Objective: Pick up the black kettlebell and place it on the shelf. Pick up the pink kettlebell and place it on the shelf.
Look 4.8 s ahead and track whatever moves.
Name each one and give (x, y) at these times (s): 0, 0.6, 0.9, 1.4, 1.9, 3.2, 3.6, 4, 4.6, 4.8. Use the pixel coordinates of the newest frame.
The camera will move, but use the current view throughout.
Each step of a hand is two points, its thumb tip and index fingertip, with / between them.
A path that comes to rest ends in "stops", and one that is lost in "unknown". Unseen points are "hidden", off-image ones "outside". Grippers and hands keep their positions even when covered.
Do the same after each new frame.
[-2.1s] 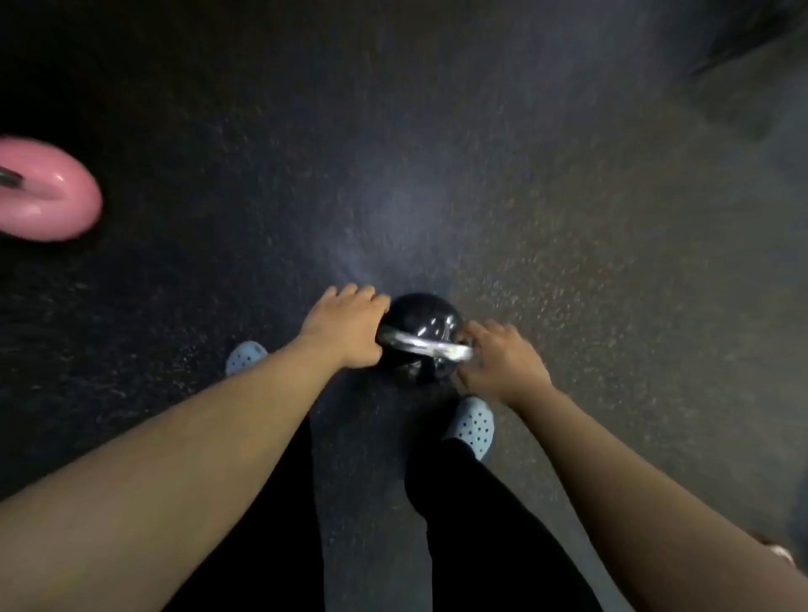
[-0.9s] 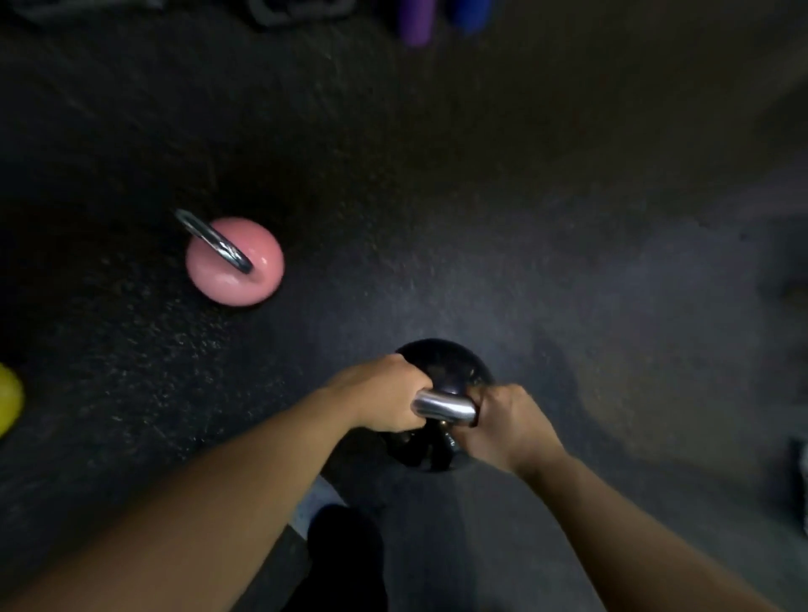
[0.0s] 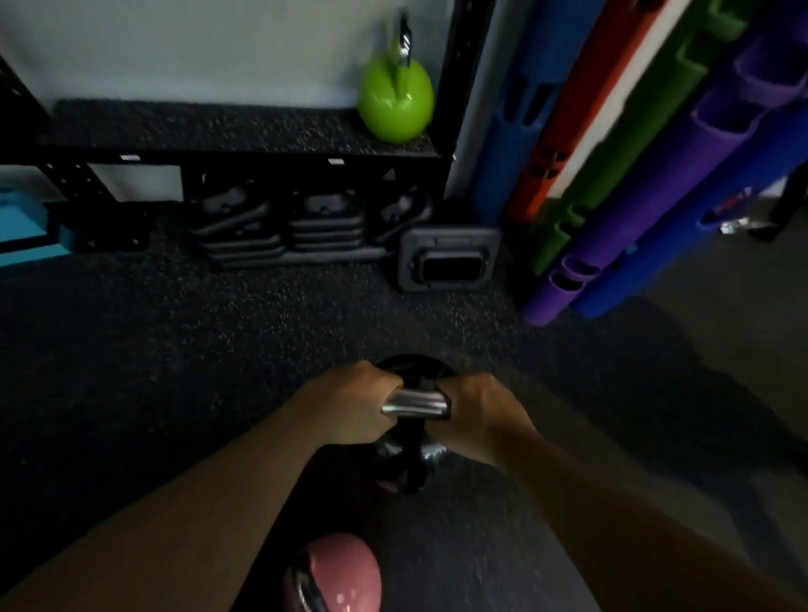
black kettlebell: (410, 424) (294, 191) (301, 126) (300, 98) stops
pink kettlebell: (336, 577) (336, 577) (336, 577) (336, 577) (336, 577) (336, 577) (336, 577) (333, 595) (321, 558) (298, 495)
left hand: (383, 404)/(377, 401) (276, 151)/(272, 144) (281, 89)/(282, 75) (278, 50)/(277, 40) (284, 45)/(286, 24) (185, 368)/(175, 347) (217, 594)/(205, 581) outside (289, 584)/(285, 584) (251, 491)/(246, 493)
right hand: (426, 411)/(426, 399) (302, 148)/(307, 149) (309, 85)/(305, 78) (307, 53)/(308, 47) (309, 45)/(313, 35) (227, 329)/(210, 318) (239, 504)/(220, 502) (311, 594)/(287, 610) (309, 536)/(309, 528) (283, 459)/(283, 450)

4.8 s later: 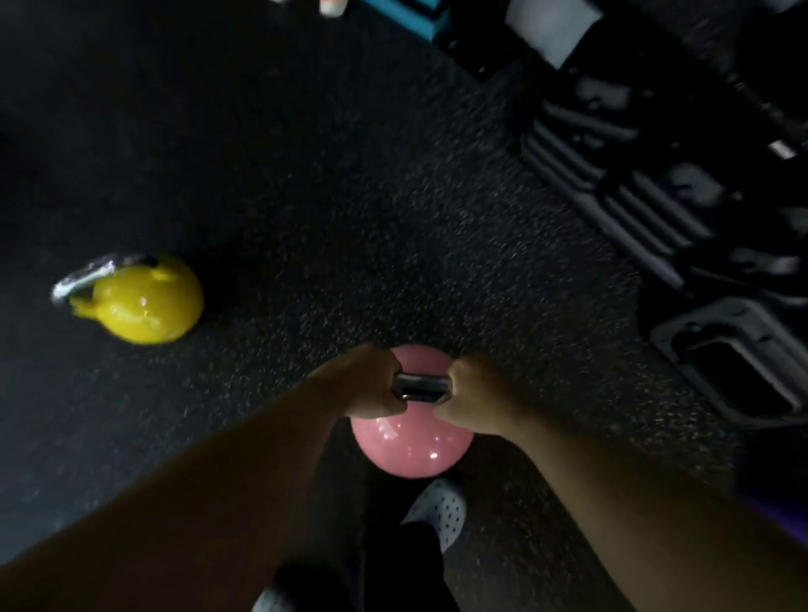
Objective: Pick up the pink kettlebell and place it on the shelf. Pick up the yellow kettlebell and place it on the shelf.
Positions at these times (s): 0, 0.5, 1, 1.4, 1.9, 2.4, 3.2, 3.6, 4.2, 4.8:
pink kettlebell: (413, 413) (526, 175) outside outside outside stops
yellow kettlebell: (145, 299) (145, 299) (145, 299) (145, 299) (145, 299) (145, 299) (145, 299) (145, 299) (136, 300) (201, 213)
left hand: (404, 394)/(396, 386) (546, 98)/(535, 95) outside outside outside outside outside outside (95, 308)/(89, 301) (161, 200)/(162, 202)
right hand: (445, 398)/(452, 389) (585, 120)/(598, 127) outside outside outside outside outside (9, 101)/outside (127, 282)/(125, 272) (189, 179)/(198, 169)

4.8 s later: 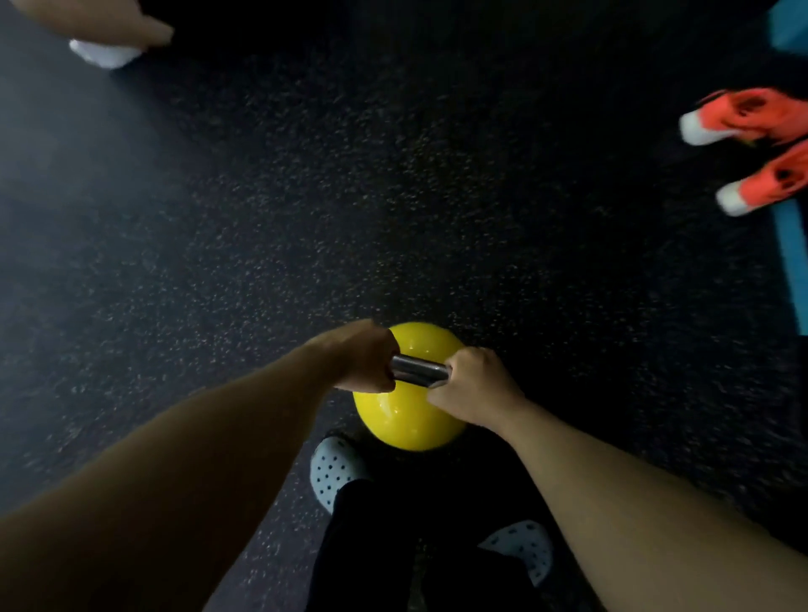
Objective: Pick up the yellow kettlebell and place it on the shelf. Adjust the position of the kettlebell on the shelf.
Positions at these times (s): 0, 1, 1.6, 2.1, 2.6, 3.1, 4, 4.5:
yellow kettlebell: (413, 386) outside outside outside outside outside stops
left hand: (392, 381)/(391, 377) outside outside outside outside outside unknown
right hand: (439, 392)/(460, 395) outside outside outside outside outside unknown

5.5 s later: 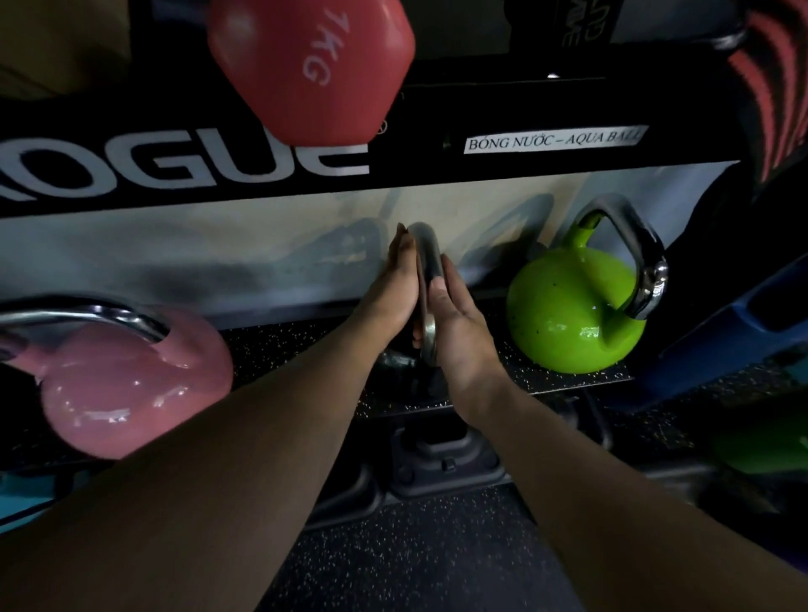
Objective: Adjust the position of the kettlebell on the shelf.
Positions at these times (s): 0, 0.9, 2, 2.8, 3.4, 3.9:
black kettlebell: (414, 348) (416, 354) (451, 328) stops
pink kettlebell: (136, 381) (136, 381) (136, 381) (122, 387) stops
left hand: (408, 228)/(417, 239) (413, 234)/(414, 246) (230, 278)/(230, 252) outside/(34, 271) (14, 261)/(83, 274) (5, 263)/(67, 257)
right hand: (429, 280)/(433, 253) (439, 285)/(434, 257) (271, 286)/(285, 239) outside/(1, 336) outside/(25, 276) outside/(34, 277)

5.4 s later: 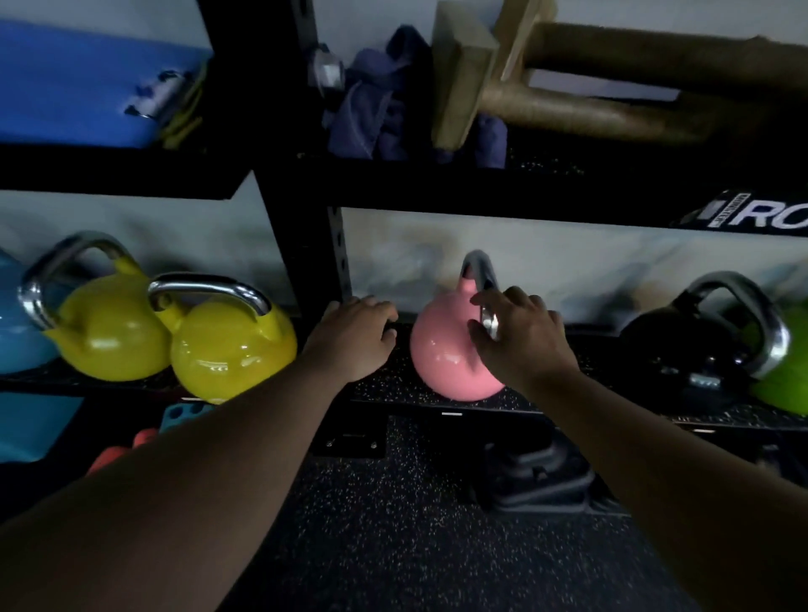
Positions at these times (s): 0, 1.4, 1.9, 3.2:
left hand: (396, 325)/(395, 314) (206, 244)/(236, 264) (196, 245)/(225, 250) (197, 244)/(214, 245)
right hand: (472, 323)/(474, 300) (188, 260)/(212, 244) (187, 266)/(204, 248) (189, 265)/(205, 251)

